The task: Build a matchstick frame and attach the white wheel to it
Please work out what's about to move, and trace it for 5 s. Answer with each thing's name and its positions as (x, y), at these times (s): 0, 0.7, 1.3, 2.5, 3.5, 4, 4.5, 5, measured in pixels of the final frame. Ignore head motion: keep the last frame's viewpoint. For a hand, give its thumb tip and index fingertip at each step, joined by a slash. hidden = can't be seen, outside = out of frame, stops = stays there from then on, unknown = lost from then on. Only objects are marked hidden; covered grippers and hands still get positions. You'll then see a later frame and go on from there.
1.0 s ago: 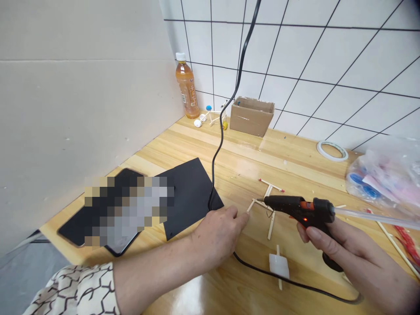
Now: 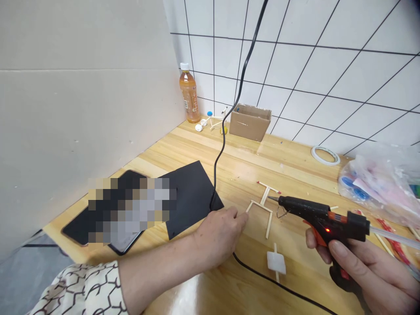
black hot glue gun: (329, 224) (334, 233) (325, 233) stops
short wooden matchstick: (269, 225) (269, 225) (270, 222) (272, 221) (270, 218) stops
left hand: (239, 227)/(241, 226) (236, 255)/(255, 244) (251, 252)/(262, 244) (256, 242)/(259, 246) (256, 240)/(258, 246) (257, 241)/(259, 243) stops
right hand: (330, 247)/(318, 239) (333, 257)/(317, 246) (322, 253)/(309, 236) (323, 251)/(314, 242) (323, 252)/(312, 242) stops

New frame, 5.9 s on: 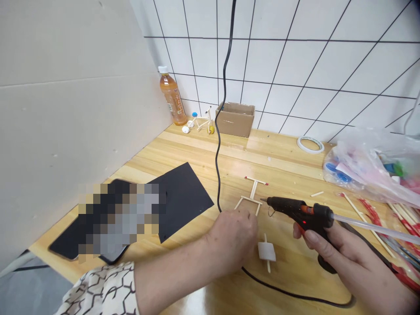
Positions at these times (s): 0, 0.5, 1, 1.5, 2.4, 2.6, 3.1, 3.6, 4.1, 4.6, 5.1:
black hot glue gun: (306, 215) (286, 190) (282, 193) stops
left hand: (250, 232)/(247, 235) (224, 222)/(223, 228) (224, 219)/(224, 223) (225, 218)/(225, 222) (225, 219)/(226, 220) (225, 217)/(226, 220) (231, 214)/(244, 195) (233, 217)/(249, 190) stops
right hand: (304, 233)/(295, 227) (279, 199)/(284, 212) (273, 204)/(268, 202) (273, 204)/(265, 200) stops

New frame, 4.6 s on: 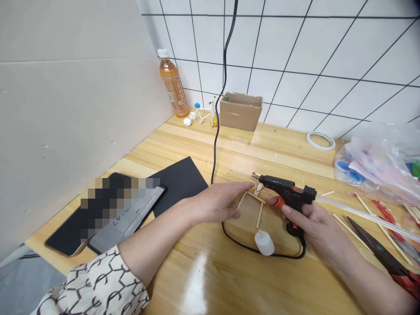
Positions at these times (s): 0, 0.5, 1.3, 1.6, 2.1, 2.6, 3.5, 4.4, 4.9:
black hot glue gun: (290, 194) (290, 194) (290, 194) (290, 194) (290, 194) (285, 186) (285, 185) (281, 187) (281, 187)
left hand: (236, 214)/(253, 186) (238, 214)/(252, 186) (237, 214)/(252, 186) (237, 213)/(254, 185) (236, 214)/(255, 188) (237, 213)/(254, 187) (234, 209)/(250, 186) (235, 203)/(246, 184) (234, 200)/(248, 186)
right hand: (282, 205)/(272, 200) (281, 206)/(271, 199) (281, 205)/(271, 200) (281, 205)/(272, 200) (281, 205)/(274, 202) (277, 197)/(266, 196) (278, 193)/(268, 191) (273, 195)/(263, 192) (274, 196)/(264, 192)

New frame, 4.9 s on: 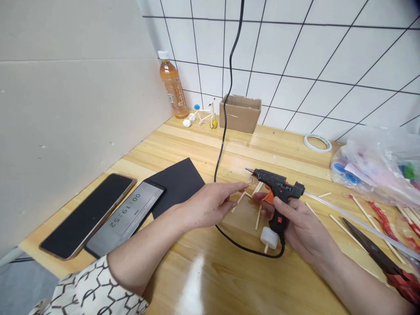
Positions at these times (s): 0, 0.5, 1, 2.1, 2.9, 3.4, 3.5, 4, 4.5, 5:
black hot glue gun: (280, 188) (280, 188) (287, 191) (300, 207) (305, 216) (310, 225) (310, 226) (307, 228) (305, 229) (308, 230)
left hand: (234, 202)/(248, 187) (234, 205)/(250, 190) (242, 215)/(248, 210) (251, 230)/(251, 233) (251, 231)/(248, 233) (249, 231)/(248, 234) (249, 231)/(248, 235) (248, 233)/(247, 236) (249, 236)/(248, 240) (245, 243)/(240, 250)
right hand: (273, 197)/(262, 194) (274, 197)/(263, 195) (281, 200)/(271, 196) (289, 218)/(279, 208) (292, 231)/(284, 220) (296, 243)/(287, 232) (296, 245)/(288, 235) (294, 248)/(286, 236) (295, 249)/(287, 230) (297, 250)/(289, 234)

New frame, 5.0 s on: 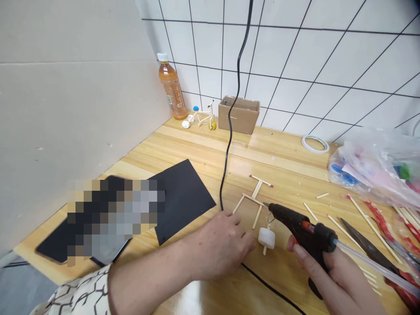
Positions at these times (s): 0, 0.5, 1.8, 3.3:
left hand: (244, 245)/(239, 251) (232, 249)/(242, 248) stops

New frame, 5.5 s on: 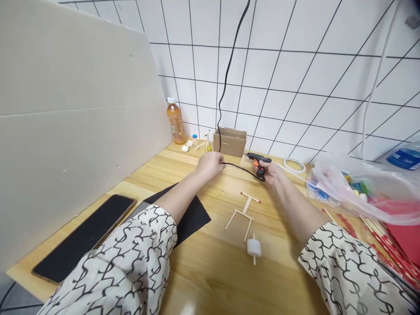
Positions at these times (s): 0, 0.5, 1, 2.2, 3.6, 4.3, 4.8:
left hand: (224, 165)/(223, 166) (232, 162)/(233, 162) unknown

